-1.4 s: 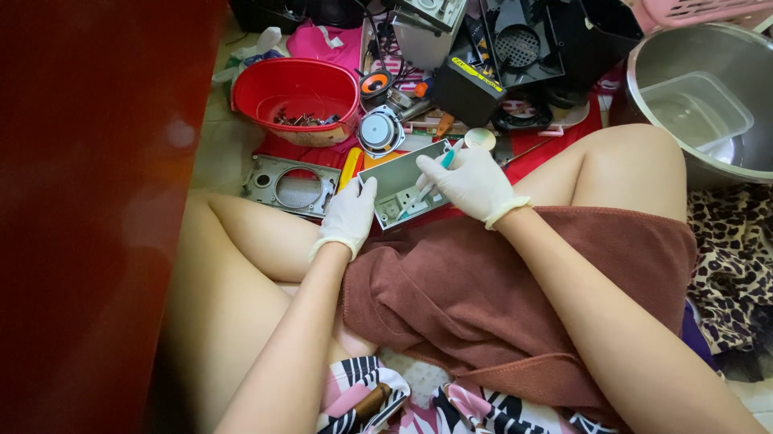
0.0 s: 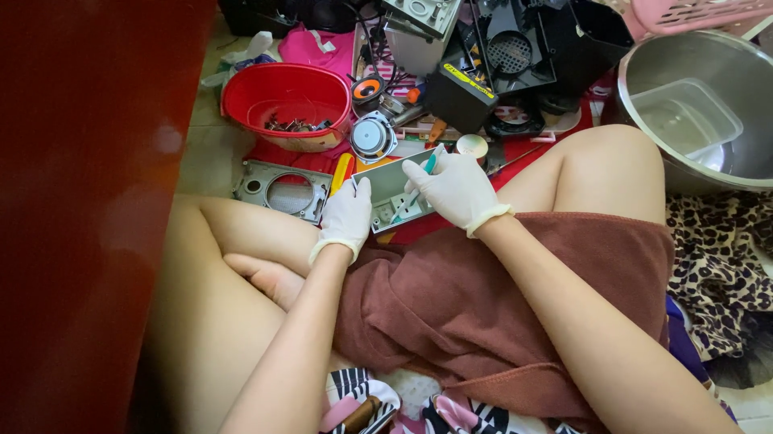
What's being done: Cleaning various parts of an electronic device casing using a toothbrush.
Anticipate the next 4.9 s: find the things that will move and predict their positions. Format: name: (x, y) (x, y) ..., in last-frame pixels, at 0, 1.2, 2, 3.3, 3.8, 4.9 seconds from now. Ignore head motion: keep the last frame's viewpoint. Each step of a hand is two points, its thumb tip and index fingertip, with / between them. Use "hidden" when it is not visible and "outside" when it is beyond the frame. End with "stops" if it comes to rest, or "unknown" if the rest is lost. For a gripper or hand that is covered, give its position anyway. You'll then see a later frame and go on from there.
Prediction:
teal and white toothbrush: (415, 189) (427, 186) (425, 186) (485, 134) (493, 125) hidden
left hand: (369, 180)/(359, 185) (364, 174)/(364, 188) (365, 175)/(361, 188) (422, 207)/(413, 209) (379, 179)/(384, 185) (358, 185)/(376, 189)
right hand: (399, 164)/(417, 185) (410, 161)/(427, 189) (408, 161)/(417, 188) (537, 90)/(490, 108) (540, 92)/(509, 105) (671, 120)/(668, 133)

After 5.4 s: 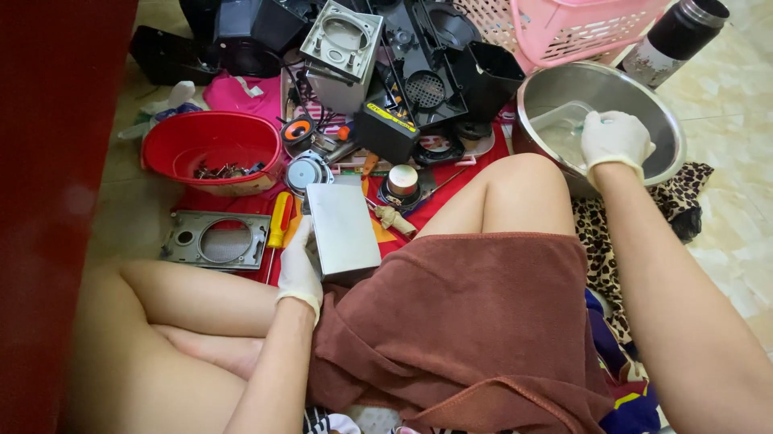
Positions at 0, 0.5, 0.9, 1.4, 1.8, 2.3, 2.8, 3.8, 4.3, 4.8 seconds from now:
teal and white toothbrush: (585, 125) (589, 139) (595, 125) (424, 126) (382, 150) (382, 166) (379, 179) (390, 171) (389, 165) (402, 163)
left hand: (302, 219)/(324, 218) (306, 220)/(325, 219) (303, 217)/(324, 214) (325, 233)/(328, 225) (320, 223)/(313, 214) (317, 222)/(316, 218) (326, 227)/(317, 218) (318, 233)/(316, 221) (290, 216)/(317, 218) (286, 216)/(317, 220)
right hand: (594, 115)/(592, 130) (607, 133)/(603, 139) (616, 126)/(611, 135) (458, 90)/(457, 110) (405, 115)/(384, 137) (390, 134)/(380, 156) (384, 153)/(381, 160) (410, 132)/(388, 132) (416, 117)/(388, 131) (435, 122)/(405, 131)

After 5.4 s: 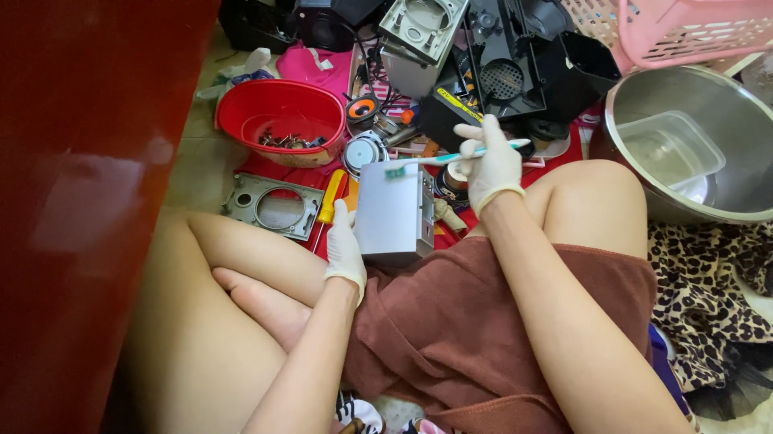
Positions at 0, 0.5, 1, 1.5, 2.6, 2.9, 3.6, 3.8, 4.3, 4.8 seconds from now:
teal and white toothbrush: (455, 157) (450, 159) (461, 157) (446, 164) (452, 166) (463, 161) (457, 164) (439, 180) (450, 169) (446, 172)
right hand: (495, 113)/(463, 123) (494, 119)/(458, 128) (509, 122)/(471, 126) (482, 117)/(449, 131) (493, 115)/(453, 131) (508, 119)/(469, 130) (502, 117)/(460, 131) (464, 118)/(432, 143) (491, 117)/(450, 134) (483, 119)/(443, 140)

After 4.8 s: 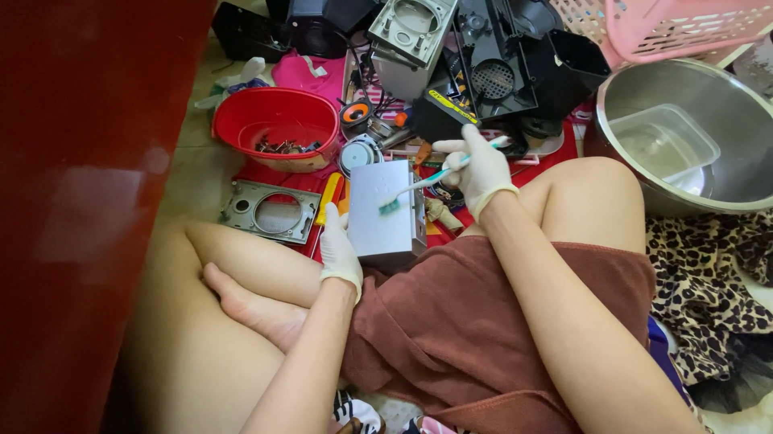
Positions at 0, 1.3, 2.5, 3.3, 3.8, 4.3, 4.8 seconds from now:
left hand: (328, 200)/(363, 207) (351, 196)/(351, 205) (340, 200)/(358, 208) (340, 201)/(358, 208) (341, 200)/(357, 208) stops
right hand: (477, 121)/(438, 142) (478, 118)/(445, 140) (460, 118)/(435, 137) (468, 118)/(444, 132) (468, 122)/(445, 136) (465, 118)/(439, 135) (480, 122)/(455, 135)

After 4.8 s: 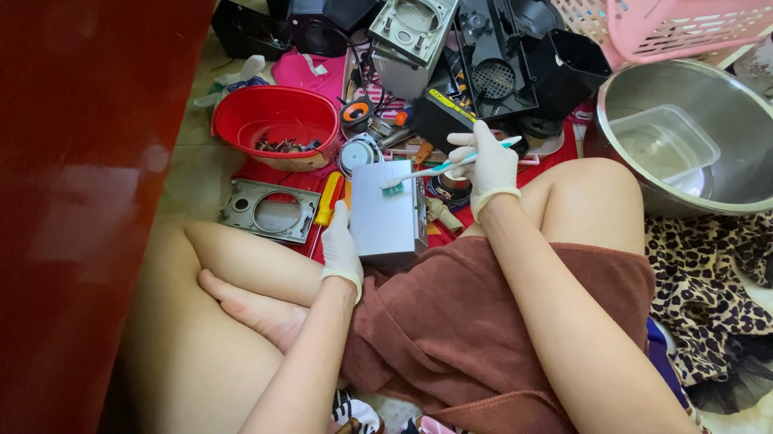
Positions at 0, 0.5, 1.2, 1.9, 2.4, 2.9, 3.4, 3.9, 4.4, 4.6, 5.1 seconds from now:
teal and white toothbrush: (449, 165) (444, 168) (453, 159) (453, 164) (459, 166) (458, 167) (458, 165) (460, 156) (450, 150) (422, 152) (422, 156)
right hand: (482, 121)/(456, 135) (480, 116)/(448, 135) (493, 116)/(460, 132) (492, 118)/(458, 134) (497, 117)/(465, 133) (494, 112)/(457, 130) (499, 117)/(462, 132) (503, 120)/(469, 129) (488, 112)/(462, 127) (463, 120)/(443, 127) (473, 116)/(441, 129)

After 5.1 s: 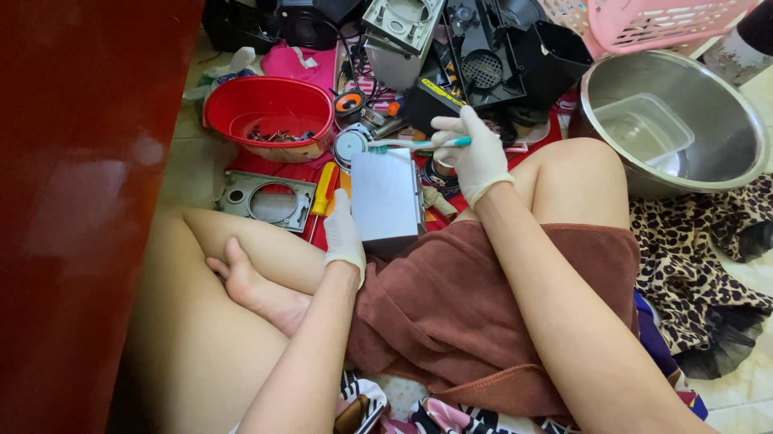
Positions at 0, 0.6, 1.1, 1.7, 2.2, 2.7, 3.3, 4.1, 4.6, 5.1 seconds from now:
teal and white toothbrush: (420, 145) (417, 196) (421, 187) (428, 170) (430, 182) (439, 171) (442, 176) (440, 177) (434, 189) (433, 170)
left hand: (349, 184)/(352, 196) (334, 187)/(368, 194) (338, 187)/(370, 195) (343, 186)/(368, 195) (364, 186)/(359, 197) (362, 189)/(362, 195) (361, 190)/(361, 193) stops
right hand: (470, 104)/(439, 117) (442, 117)/(416, 159) (453, 109)/(428, 144) (480, 106)/(438, 129) (479, 110)/(437, 133) (501, 112)/(455, 126) (496, 111)/(453, 126) (497, 110)/(453, 125) (471, 109)/(432, 136) (490, 106)/(447, 121)

